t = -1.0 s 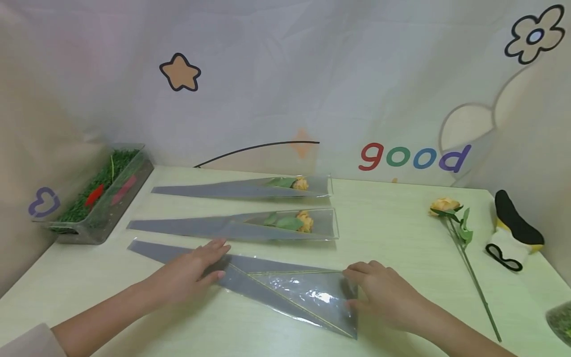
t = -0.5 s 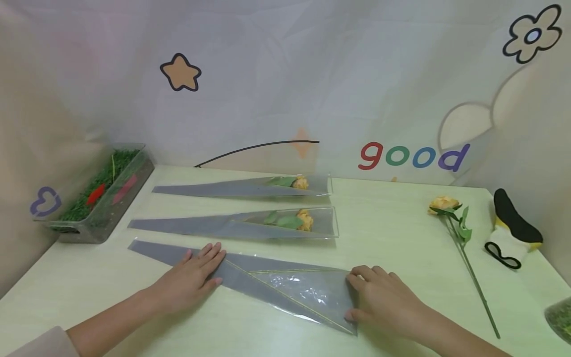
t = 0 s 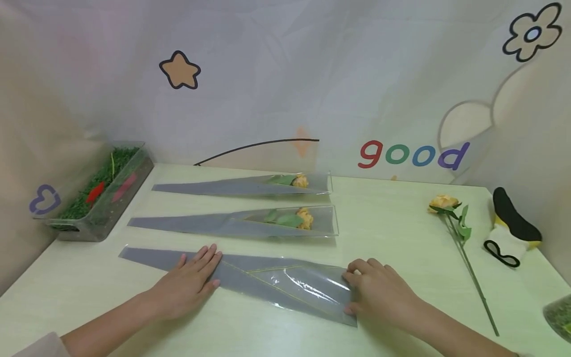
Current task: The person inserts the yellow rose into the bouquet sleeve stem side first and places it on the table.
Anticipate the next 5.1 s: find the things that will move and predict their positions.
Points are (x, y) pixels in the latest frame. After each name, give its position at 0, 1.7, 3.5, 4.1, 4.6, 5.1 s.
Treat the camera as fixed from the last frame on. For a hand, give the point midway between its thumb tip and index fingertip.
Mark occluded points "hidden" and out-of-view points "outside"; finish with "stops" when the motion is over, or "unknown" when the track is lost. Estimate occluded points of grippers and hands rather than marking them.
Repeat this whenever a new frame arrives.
gray and clear bouquet sleeve: (255, 277) (249, 267) stops
right hand: (343, 286) (344, 255) (352, 265) stops

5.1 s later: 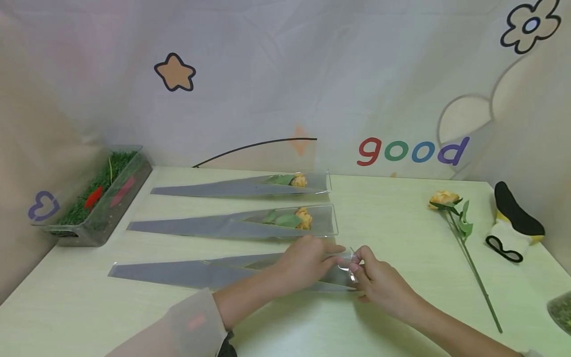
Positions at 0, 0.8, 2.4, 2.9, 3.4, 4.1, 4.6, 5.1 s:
yellow rose with stem: (462, 242) (462, 242) hidden hidden (461, 235) (449, 214) (435, 206) (435, 200)
right hand: (351, 261) (362, 251) unknown

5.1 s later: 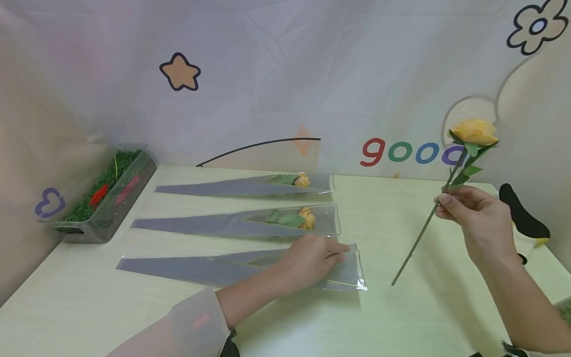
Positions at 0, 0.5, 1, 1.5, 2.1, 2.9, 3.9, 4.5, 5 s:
yellow rose with stem: (439, 201) (449, 199) (440, 208) (429, 215) (414, 219) (396, 224) (380, 225) (369, 228) (361, 231)
left hand: (346, 248) (343, 244) (344, 243) (345, 240) (346, 237) (347, 235) (349, 233) stops
right hand: (431, 193) (440, 197) (428, 205) (424, 205) (411, 211) (395, 213) (386, 208) (376, 211) (368, 215)

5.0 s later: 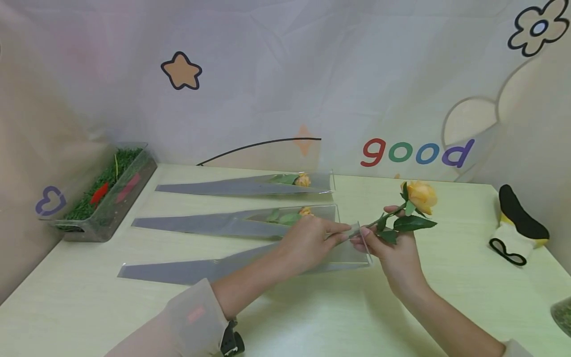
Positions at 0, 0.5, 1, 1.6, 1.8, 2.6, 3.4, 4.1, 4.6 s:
yellow rose with stem: (361, 231) (356, 236) (345, 233) (351, 236) (350, 238) (347, 238) (333, 239) (326, 245) (325, 242)
left hand: (350, 230) (346, 228) (345, 226) (346, 224) (346, 224) (346, 223) (346, 220) (346, 217) (345, 215)
right hand: (369, 215) (362, 225) (369, 213) (380, 212) (380, 213) (390, 205) (385, 206) (374, 212) (367, 215)

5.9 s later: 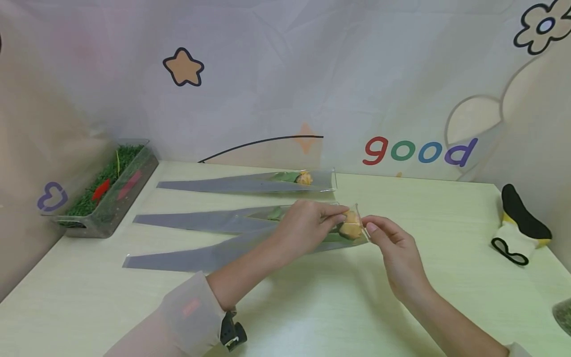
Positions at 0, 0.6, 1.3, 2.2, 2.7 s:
gray and clear bouquet sleeve: (252, 243) (252, 244) (252, 244) (248, 246) (240, 252)
yellow rose with stem: (326, 238) (327, 241) (326, 241) (320, 246) (312, 259)
left hand: (347, 213) (348, 214) (347, 214) (341, 223) (334, 238)
right hand: (360, 218) (355, 221) (348, 223) (351, 225) (345, 243)

